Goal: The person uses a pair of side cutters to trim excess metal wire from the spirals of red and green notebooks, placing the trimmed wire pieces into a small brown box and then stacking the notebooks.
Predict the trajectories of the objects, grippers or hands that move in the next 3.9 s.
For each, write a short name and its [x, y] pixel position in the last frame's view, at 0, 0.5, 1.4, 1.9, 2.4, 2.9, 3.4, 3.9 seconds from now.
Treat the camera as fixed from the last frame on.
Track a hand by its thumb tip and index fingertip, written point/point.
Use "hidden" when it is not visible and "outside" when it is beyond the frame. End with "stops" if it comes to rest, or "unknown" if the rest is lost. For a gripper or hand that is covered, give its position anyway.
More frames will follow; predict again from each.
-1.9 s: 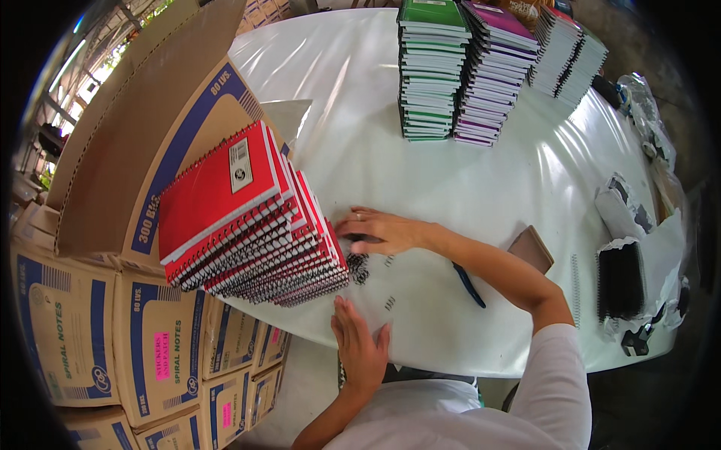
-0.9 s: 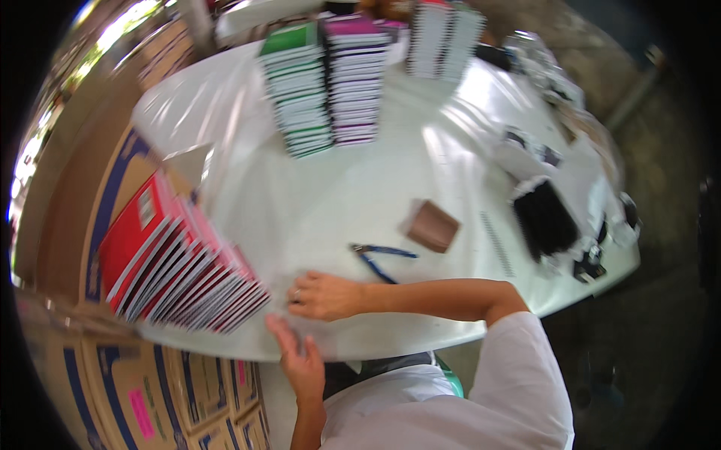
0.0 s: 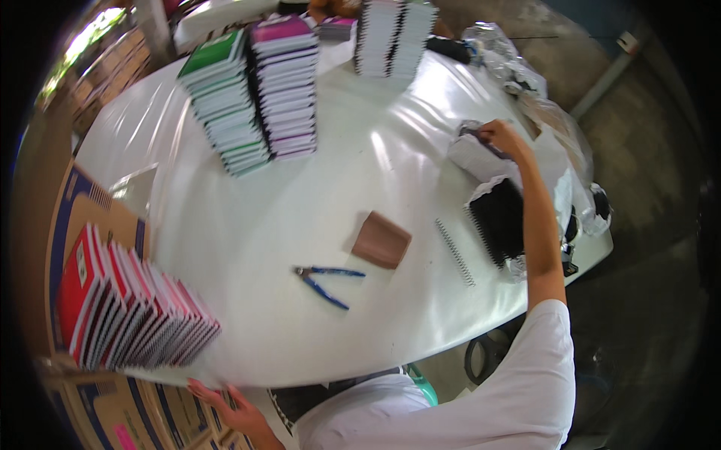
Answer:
blue-handled side cutters: [320, 280] [320, 280] [215, 339] [212, 341] [211, 338] [207, 339] [218, 342] [216, 336]
left hand: [227, 384]/[195, 376] [200, 352]/[164, 349] [210, 338]/[152, 350] [210, 338]/[153, 348] [210, 340]/[153, 349] [219, 332]/[158, 350] stops
right hand: [479, 137]/[479, 134] [326, 299]/[322, 265] [240, 323]/[221, 325] [237, 324]/[217, 327] [237, 325]/[220, 327] [233, 325]/[216, 328] [241, 330]/[225, 322] [242, 322]/[223, 327]

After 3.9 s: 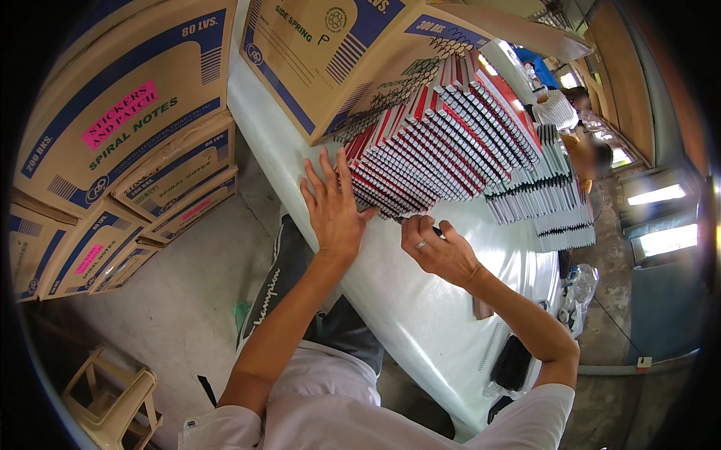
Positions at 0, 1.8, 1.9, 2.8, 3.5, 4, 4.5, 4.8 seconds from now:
blue-handled side cutters: [412, 225] [424, 220] [425, 220] [427, 222] [434, 221] [423, 222] [444, 212] [441, 215]
left hand: [374, 211]/[340, 150] [382, 208]/[340, 146] [382, 208]/[340, 146] [383, 206]/[337, 145] [390, 204]/[343, 140] [414, 199]/[384, 133] [529, 119]/[510, 104] [521, 115]/[510, 108]
right hand: [421, 241]/[410, 226] [435, 236]/[419, 216] [435, 236]/[420, 216] [441, 237]/[428, 221] [447, 238]/[438, 216] [436, 245]/[437, 226] [460, 229]/[444, 213] [458, 232]/[445, 216]

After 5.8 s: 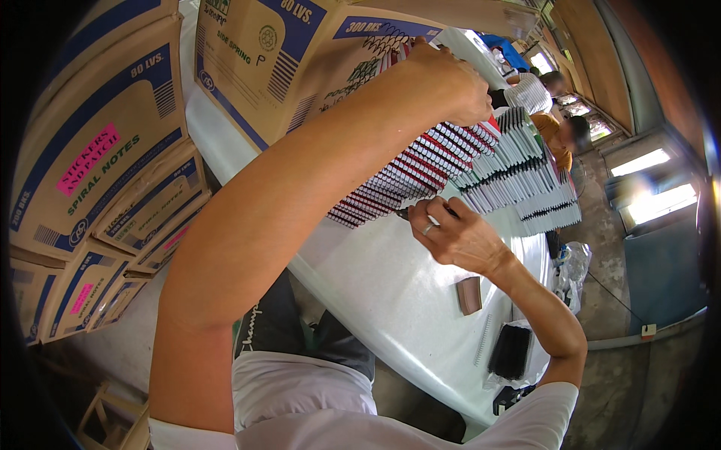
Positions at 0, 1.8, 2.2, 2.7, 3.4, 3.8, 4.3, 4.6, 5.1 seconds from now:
blue-handled side cutters: [412, 213] [416, 208] [417, 224] [419, 206] [415, 206] [429, 205] [423, 209] [434, 202] [437, 218]
right hand: [433, 231]/[421, 213] [442, 221]/[430, 208] [440, 233]/[424, 208] [442, 224]/[424, 200] [439, 228]/[434, 211] [452, 224]/[435, 206] [448, 227]/[446, 210] [460, 220]/[443, 204] [464, 227]/[442, 198]

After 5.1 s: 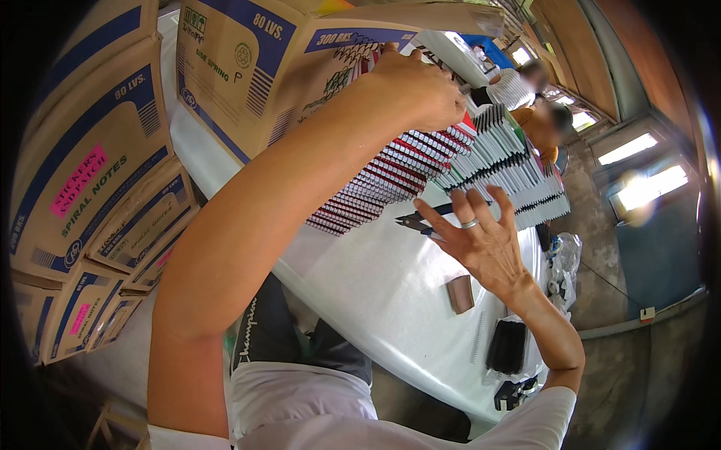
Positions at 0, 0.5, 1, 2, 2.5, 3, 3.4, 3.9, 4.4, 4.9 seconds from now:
blue-handled side cutters: [421, 222] [424, 208] [415, 214] [433, 200] [437, 204] [441, 194] [445, 194] [439, 193] [447, 195] [437, 201]
left hand: [455, 108]/[451, 100] [455, 109]/[452, 100] [454, 106]/[451, 97] [454, 107]/[453, 100] [451, 108]/[449, 99] [470, 142]/[485, 100] [403, 187]/[471, 139] [398, 181]/[456, 145] [447, 112]/[436, 97] [445, 112]/[438, 98]
right hand: [450, 229]/[425, 202] [448, 225]/[421, 202] [434, 238]/[429, 207] [465, 215]/[438, 195] [467, 214]/[444, 193] [470, 199]/[442, 184] [474, 198]/[453, 182] [469, 197]/[460, 187] [474, 201]/[454, 182] [460, 225]/[459, 196]

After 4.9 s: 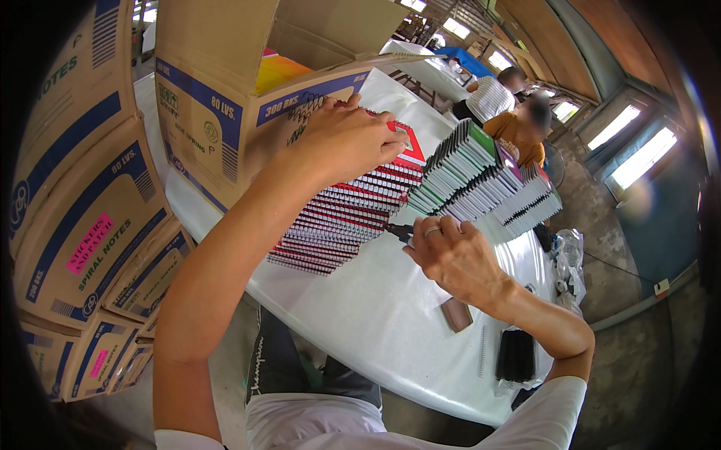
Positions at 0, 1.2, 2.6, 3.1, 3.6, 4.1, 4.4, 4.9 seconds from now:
blue-handled side cutters: [404, 233] [410, 217] [421, 207] [418, 203] [413, 211] [423, 207] [425, 206] [426, 200]
right hand: [430, 251]/[424, 224] [438, 225]/[413, 212] [453, 207]/[416, 200] [450, 204]/[430, 195] [447, 234]/[442, 214] [448, 216]/[445, 197] [453, 211]/[438, 192] [452, 212]/[445, 186]

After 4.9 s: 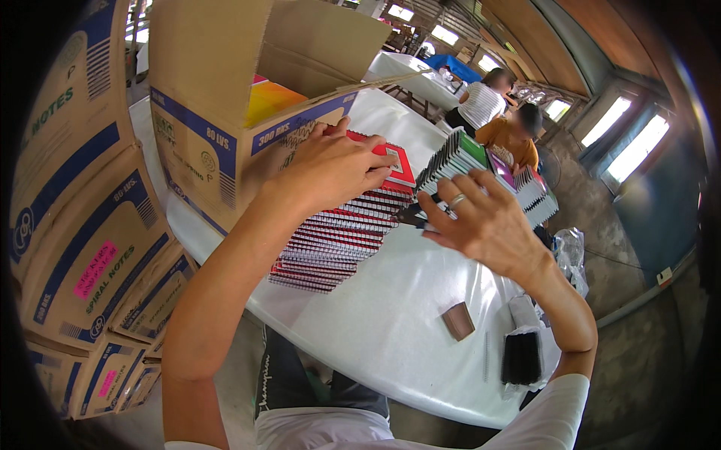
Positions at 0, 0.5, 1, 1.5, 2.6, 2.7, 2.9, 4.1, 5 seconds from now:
blue-handled side cutters: [417, 217] [415, 212] [430, 206] [432, 211] [429, 214] [429, 211] [431, 197] [437, 213] [430, 290]
left hand: [383, 174]/[385, 161] [381, 174]/[383, 160] [383, 176]/[387, 163] [382, 174]/[386, 161] [383, 175]/[385, 162] [383, 175]/[386, 162] [384, 175]/[388, 161] [384, 175]/[389, 160] [277, 134]/[295, 111]
right hand: [443, 226]/[434, 202] [442, 234]/[438, 209] [463, 204]/[443, 198] [459, 226]/[460, 212] [456, 230]/[454, 208] [458, 225]/[454, 203] [466, 201]/[433, 188] [455, 229]/[458, 203] [450, 138]/[394, 125]

